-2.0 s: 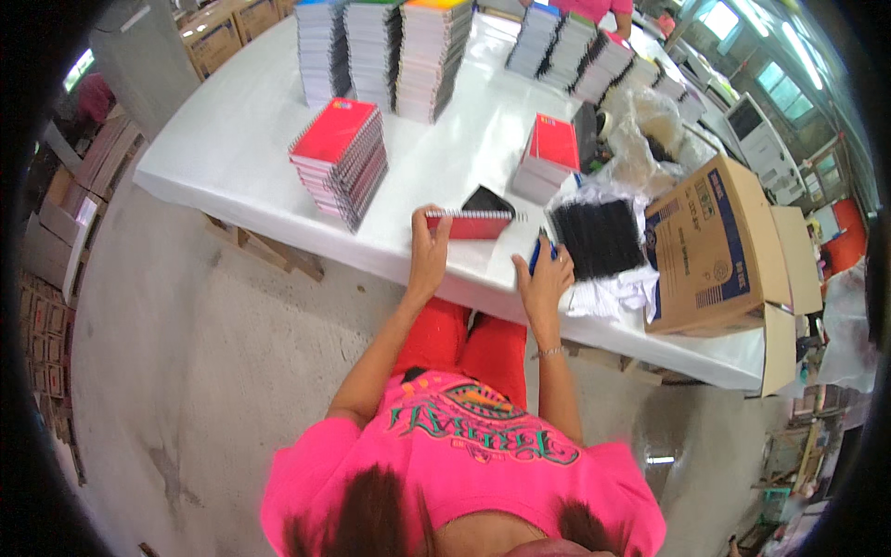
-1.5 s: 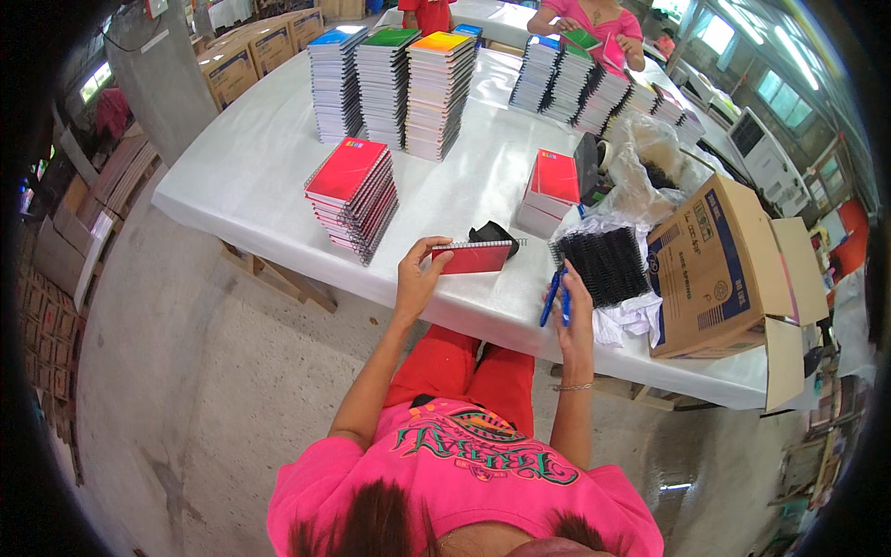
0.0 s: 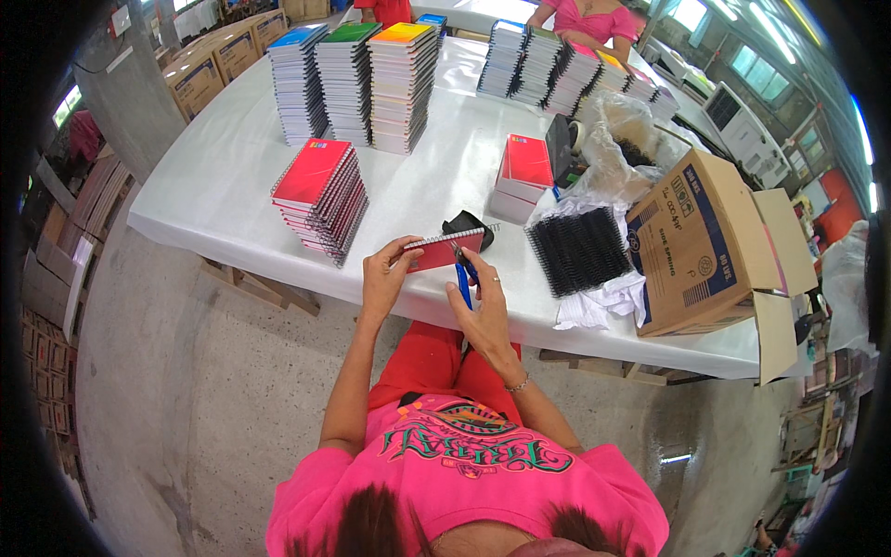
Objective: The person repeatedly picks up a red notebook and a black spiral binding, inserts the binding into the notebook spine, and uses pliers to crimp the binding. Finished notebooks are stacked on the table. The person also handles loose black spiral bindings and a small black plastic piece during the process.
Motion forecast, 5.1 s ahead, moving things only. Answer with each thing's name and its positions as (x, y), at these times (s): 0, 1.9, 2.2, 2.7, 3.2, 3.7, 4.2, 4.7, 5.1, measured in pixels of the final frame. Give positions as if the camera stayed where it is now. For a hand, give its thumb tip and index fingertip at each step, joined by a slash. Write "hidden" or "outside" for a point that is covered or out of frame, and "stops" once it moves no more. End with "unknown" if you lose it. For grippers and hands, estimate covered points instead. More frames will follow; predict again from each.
red spiral notebook: (443, 251) (446, 249) (448, 248) (450, 248) (451, 247) (441, 245) (307, 147) (308, 167) (308, 166)
blue-handled pliers: (465, 274) (447, 277) (431, 279) (427, 277) (435, 288) (495, 264) (513, 260) stops
left hand: (411, 251)/(418, 238) (419, 248)/(422, 237) (416, 250)/(422, 237) (414, 252)/(418, 239) (413, 252)/(417, 238) (413, 246)/(411, 237) (274, 152)/(267, 148) (271, 172)/(270, 173) (276, 173)/(264, 173)
right hand: (452, 287)/(466, 251) (440, 292)/(448, 255) (428, 292)/(433, 256) (423, 290)/(429, 254) (425, 281)/(424, 267) (473, 271)/(486, 244) (499, 266)/(515, 248) stops

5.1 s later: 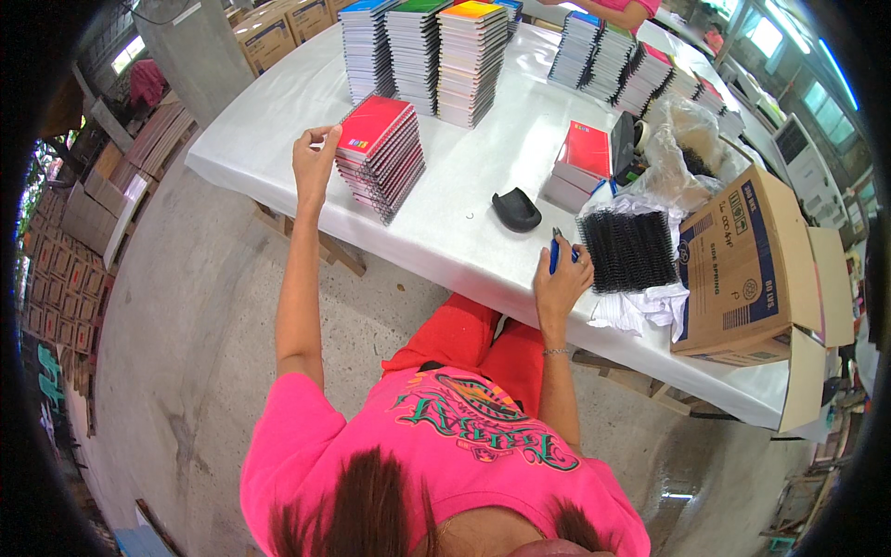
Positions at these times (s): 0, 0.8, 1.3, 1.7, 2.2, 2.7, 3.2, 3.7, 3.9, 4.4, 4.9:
red spiral notebook: (588, 149) (588, 149) (588, 149) (588, 149) (588, 149) (588, 149) (588, 149) (587, 149) (585, 148) (531, 196) (511, 229)
left hand: (337, 127)/(326, 127) (422, 127)/(391, 92) (416, 125)/(391, 98) (414, 124)/(391, 98) (439, 121)/(417, 82) (498, 198)/(496, 185) (475, 202)/(475, 192) (478, 212)/(481, 202) (479, 212)/(483, 203) (498, 203)/(506, 174) (500, 232)/(525, 217)
right hand: (546, 253)/(562, 239) (545, 252)/(560, 239) (545, 251)/(561, 239) (545, 249)/(560, 236) (545, 248)/(560, 236) (571, 223)/(584, 213) (610, 163)/(604, 173) (599, 155)/(593, 169) (594, 159)/(594, 170) (556, 212)/(563, 208) (538, 238)/(540, 228)

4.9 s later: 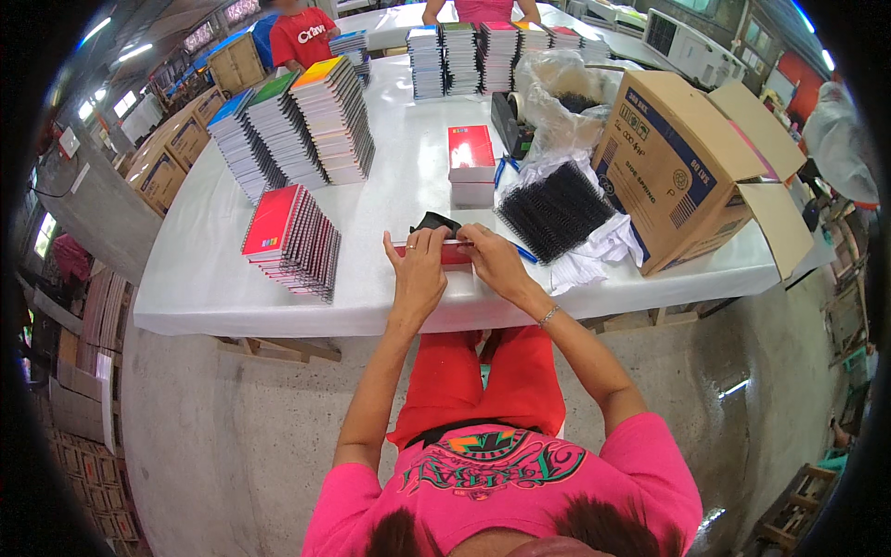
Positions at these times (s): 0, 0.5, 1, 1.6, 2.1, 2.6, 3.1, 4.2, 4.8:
black spiral binding coil: hidden hidden hidden hidden hidden (605, 192) (628, 175) (500, 236) (500, 243)
left hand: (429, 260)/(444, 235) (465, 253)/(447, 237) (476, 247)/(447, 240) (475, 247)/(450, 240) (478, 250)/(452, 243) (479, 250)/(454, 243) (479, 251)/(454, 242) stops
right hand: (465, 248)/(463, 237) (576, 198)/(582, 189) (589, 211)/(598, 197) (592, 211)/(603, 198) (600, 202)/(607, 195) (611, 190)/(616, 186) (636, 164)/(635, 159) (488, 244)/(488, 232) (483, 252)/(481, 238)

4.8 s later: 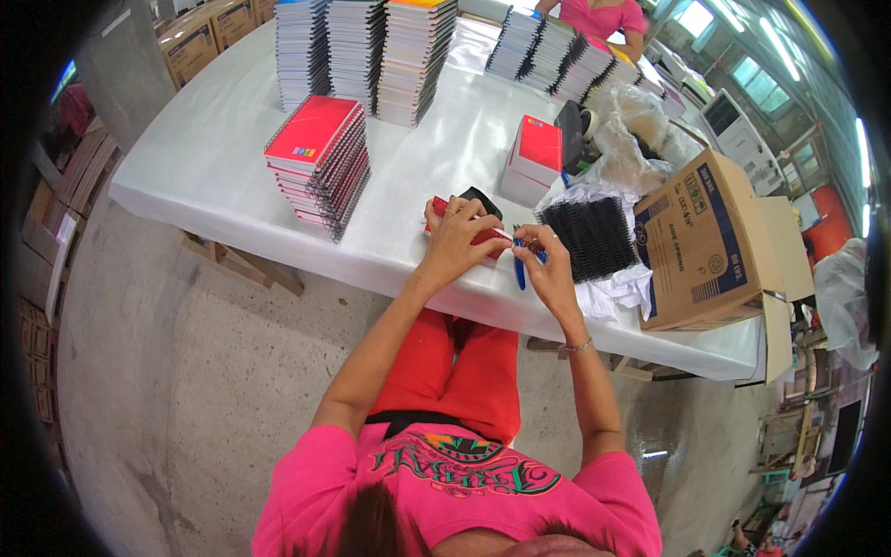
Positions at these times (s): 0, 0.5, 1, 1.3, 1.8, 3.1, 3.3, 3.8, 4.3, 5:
red spiral notebook: (469, 228) (469, 229) (471, 228) (472, 228) (475, 228) (449, 228) stops
small black plastic piece: (479, 202) (479, 202) (479, 202) (479, 202) (479, 202) (485, 213) (481, 212) (489, 234) (494, 243) (492, 243)
black spiral binding coil: (537, 248) (535, 247) (533, 246) (535, 244) (535, 243) (507, 265) (505, 266) (503, 274) (497, 271) (489, 264)
left hand: (507, 247)/(497, 229) (507, 244)/(504, 228) (506, 243)/(505, 225) (499, 236)/(506, 220) (486, 228)/(477, 198) (458, 238)/(433, 200) (459, 239)/(434, 200) (458, 247)/(433, 200) (460, 252)/(428, 182) (459, 251)/(432, 184)
right hand: (517, 250)/(520, 236) (518, 242)/(520, 234) (516, 236)/(520, 234) (509, 236)/(515, 231) (502, 227)/(508, 230) (495, 239)/(495, 219) (474, 243)/(487, 213) (515, 238)/(497, 235) (499, 262)/(499, 258) (502, 253)/(501, 251)

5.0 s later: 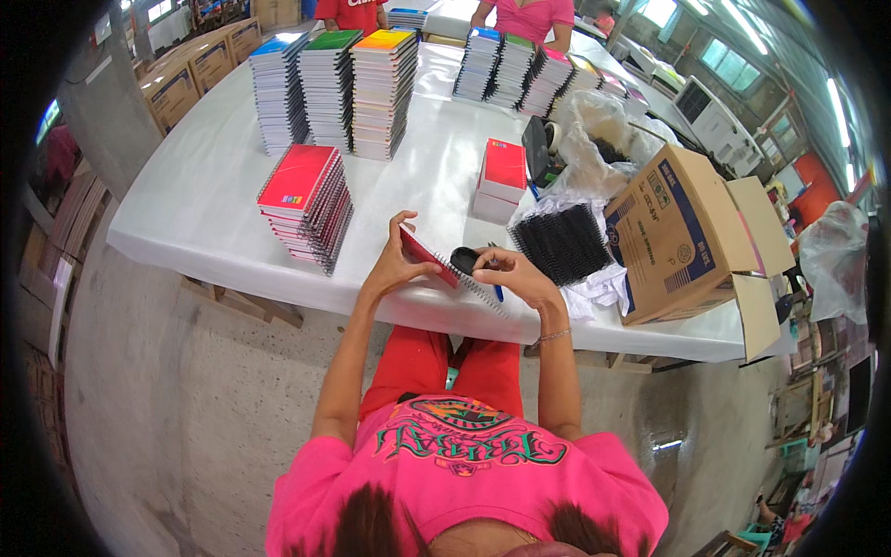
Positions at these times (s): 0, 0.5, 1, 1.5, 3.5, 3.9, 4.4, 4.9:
blue-handled pliers: (500, 281) (500, 281) (500, 281) (500, 281) (525, 290) (520, 295) (469, 288) (460, 284)
small black plastic piece: (469, 262) (466, 261) (459, 256) (456, 246) (473, 237) stops
black spiral binding coil: (469, 281) (463, 279) (454, 273) (445, 264) (448, 239) (448, 239) (449, 244) (459, 243)
left hand: (441, 272)/(411, 213) (437, 270)/(415, 218) (436, 271)/(416, 220) (436, 271)/(417, 218) (414, 248)/(415, 234) (413, 248)/(414, 238) (421, 255)/(420, 243) (429, 251)/(429, 240)
right hand: (479, 270)/(479, 269) (478, 269)/(476, 266) (469, 273)/(470, 267) (462, 258)/(463, 253) (538, 277)/(509, 267) (530, 286)/(500, 275) (450, 306)/(466, 263) (448, 304)/(460, 258)

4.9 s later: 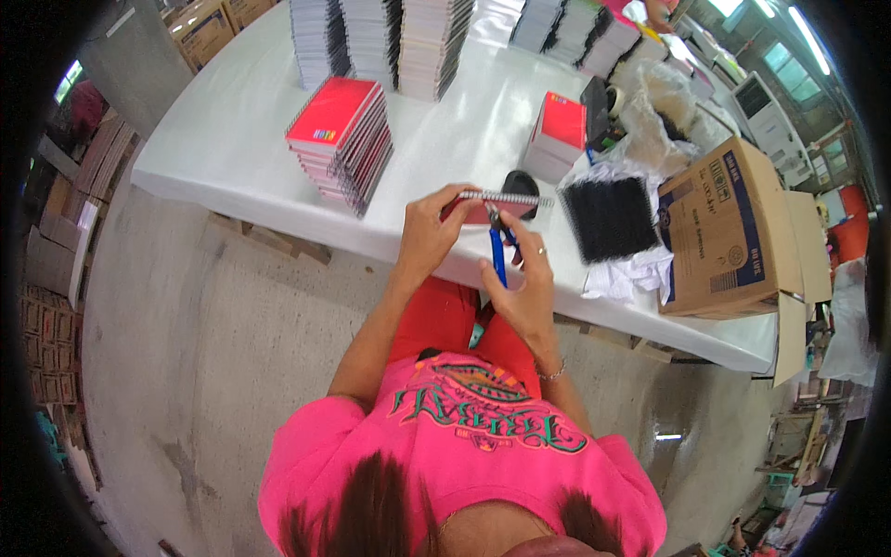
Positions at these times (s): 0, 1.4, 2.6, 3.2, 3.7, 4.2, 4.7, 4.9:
red spiral notebook: (490, 207) (522, 188) (336, 103) (338, 108) (349, 106) (354, 94) stops
blue-handled pliers: (501, 242) (496, 262) (552, 233) stops
black spiral binding coil: (505, 198) (519, 183) (350, 107) (355, 113) (363, 116) (371, 103) stops
left hand: (472, 203)/(473, 190) (470, 204)/(476, 183) (367, 70)/(373, 85) (373, 78)/(379, 93) (370, 81)/(376, 84) (371, 141)/(342, 72) (381, 124)/(352, 54) (416, 161)/(407, 98)
right hand: (486, 264)/(506, 215) (501, 259)/(479, 232) (541, 239)/(557, 222) (542, 237)/(558, 221) (542, 217)/(556, 199) (587, 150)/(597, 137) (572, 121)/(590, 125) (564, 131)/(572, 130)

